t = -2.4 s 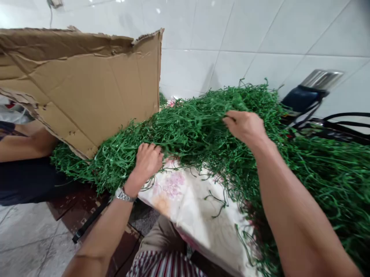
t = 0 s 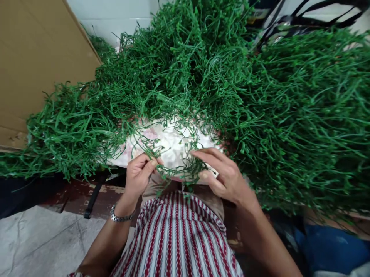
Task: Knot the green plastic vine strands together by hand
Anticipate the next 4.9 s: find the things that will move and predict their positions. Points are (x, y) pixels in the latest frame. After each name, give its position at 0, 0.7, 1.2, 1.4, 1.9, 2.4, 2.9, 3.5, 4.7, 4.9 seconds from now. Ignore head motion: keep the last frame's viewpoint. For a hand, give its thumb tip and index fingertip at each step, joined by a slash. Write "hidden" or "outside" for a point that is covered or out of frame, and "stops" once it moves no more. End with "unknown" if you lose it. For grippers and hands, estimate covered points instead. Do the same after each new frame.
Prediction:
bunch of green plastic vine strands: (173, 168) (123, 176) (153, 161) (90, 165) (165, 180) (170, 176) (169, 173) (184, 185) (175, 195) (181, 188)
left hand: (156, 161)/(155, 167) (101, 169)/(103, 178) (130, 157)/(128, 164) (98, 161)/(93, 169) (145, 179)/(149, 185) (154, 174)/(157, 179) (152, 162)/(154, 159) (184, 178)/(185, 184) (181, 181)/(182, 191) (176, 183)/(174, 195)
right hand: (198, 171)/(190, 152) (195, 145)/(192, 136) (199, 143)/(194, 138) (211, 140)/(206, 138) (222, 154)/(212, 140) (193, 183)/(192, 174) (200, 175)/(199, 179) (200, 173)/(192, 166) (184, 186)/(177, 170) (188, 184)/(182, 181)

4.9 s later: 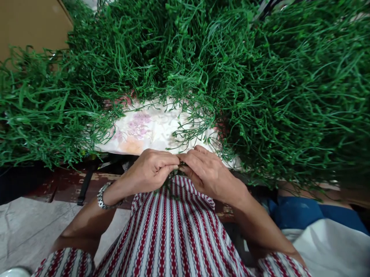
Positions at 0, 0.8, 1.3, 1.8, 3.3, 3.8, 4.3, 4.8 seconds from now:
bunch of green plastic vine strands: (178, 169) (144, 172) (157, 163) (163, 162) (161, 191) (157, 169) (158, 166) (163, 163)
left hand: (172, 165)/(171, 177) (153, 151)/(158, 158) (164, 145)/(170, 146) (163, 155)/(166, 157) (167, 189)/(158, 196) (160, 152)/(163, 160) (161, 152)/(165, 158) (162, 159)/(164, 158)
right hand: (185, 165)/(179, 163) (205, 180)/(200, 178) (161, 159)/(162, 153) (163, 162)/(167, 161) (175, 193)/(178, 199) (170, 160)/(175, 166) (160, 167)/(165, 166) (160, 164)/(159, 161)

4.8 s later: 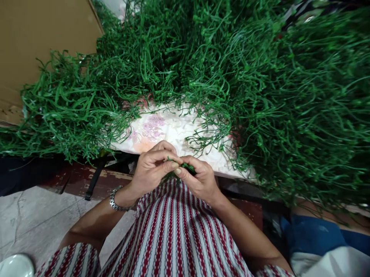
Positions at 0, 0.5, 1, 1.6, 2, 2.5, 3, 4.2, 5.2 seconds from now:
bunch of green plastic vine strands: (179, 168) (180, 185) (174, 178) (166, 164) (172, 163) (183, 153) (186, 157) (178, 214) (172, 168)
left hand: (179, 164)/(181, 163) (178, 156)/(176, 164) (180, 149)/(179, 153) (173, 132)/(175, 143) (185, 137)/(189, 146) (176, 153)/(178, 154) (180, 156)/(179, 159) (167, 209)/(157, 221) (176, 158)/(173, 158)
right hand: (176, 169)/(174, 165) (182, 184)/(184, 190) (190, 138)/(188, 139) (209, 152)/(205, 157) (172, 157)/(167, 147) (183, 150)/(183, 148) (179, 160)/(183, 160) (187, 205)/(195, 217) (171, 167)/(172, 166)

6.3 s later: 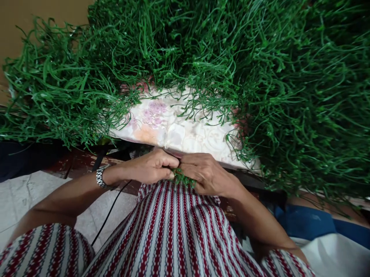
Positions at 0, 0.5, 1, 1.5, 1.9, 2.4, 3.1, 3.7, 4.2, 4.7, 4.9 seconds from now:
bunch of green plastic vine strands: (182, 178) (166, 163) (180, 155) (180, 167) (154, 155) (173, 169) (188, 138) (199, 141) (201, 149) (198, 153) (201, 161)
left hand: (171, 175)/(162, 171) (169, 161)/(162, 164) (181, 151)/(174, 152) (183, 149)/(173, 155) (161, 123)/(153, 128) (111, 155)/(111, 169) (141, 132)/(149, 119) (176, 140)/(182, 141) (183, 148)/(192, 148) (188, 150)/(191, 154) (188, 159)/(193, 163)
right hand: (191, 174)/(187, 182) (201, 164)/(197, 169) (172, 162)/(172, 159) (179, 176)/(172, 176) (203, 165)/(201, 165) (175, 163)/(171, 160) (196, 141)/(201, 139) (217, 139)/(215, 132) (200, 149)/(198, 150) (196, 153)/(193, 149) (198, 163)/(197, 164)

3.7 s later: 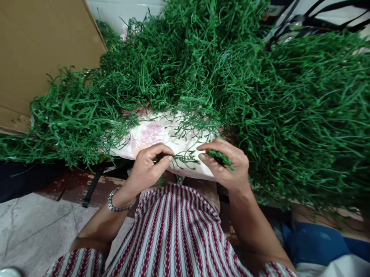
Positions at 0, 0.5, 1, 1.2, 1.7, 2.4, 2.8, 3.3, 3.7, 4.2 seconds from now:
bunch of green plastic vine strands: (188, 158) (190, 165) (188, 169) (191, 176) (175, 177) (185, 173) (187, 196) (184, 168) (184, 168) (156, 178)
left hand: (169, 158)/(173, 159) (175, 165)/(182, 164) (179, 167)/(182, 170) (180, 174)/(184, 178) (177, 165)/(175, 167) (180, 170)/(181, 168) (172, 182)/(163, 189) (180, 161)/(176, 167) (176, 164)/(179, 165) (161, 170)/(158, 174)
right hand: (202, 156)/(200, 151) (189, 165)/(188, 166) (186, 169)/(184, 165) (188, 178)/(187, 179) (198, 165)/(196, 166) (182, 173)/(181, 173) (193, 192)/(190, 196) (180, 168)/(181, 166) (184, 169)/(179, 168) (223, 208)/(216, 206)

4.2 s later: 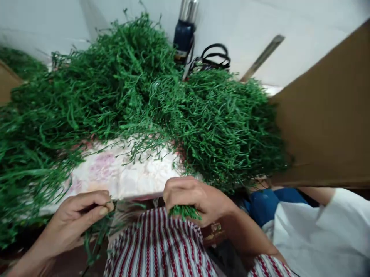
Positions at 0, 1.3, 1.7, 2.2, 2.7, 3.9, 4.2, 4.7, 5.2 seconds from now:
bunch of green plastic vine strands: (107, 219) (134, 202) (133, 187) (144, 185) (143, 187) (156, 190) (157, 186) (158, 191) (155, 245)
left hand: (111, 207)/(109, 212) (138, 174)/(137, 176) (136, 166)/(131, 171) (135, 182)/(137, 176) (134, 188)/(138, 190) (148, 190)/(151, 193) (152, 185)/(154, 189) (148, 193)/(153, 196) (142, 236)/(130, 254)
right hand: (175, 220)/(168, 222) (144, 182)/(144, 193) (145, 177)/(143, 174) (141, 189)/(146, 192) (141, 189)/(141, 187) (160, 192)/(163, 193) (158, 188)/(158, 187) (155, 192)/(159, 197) (159, 232)/(168, 240)

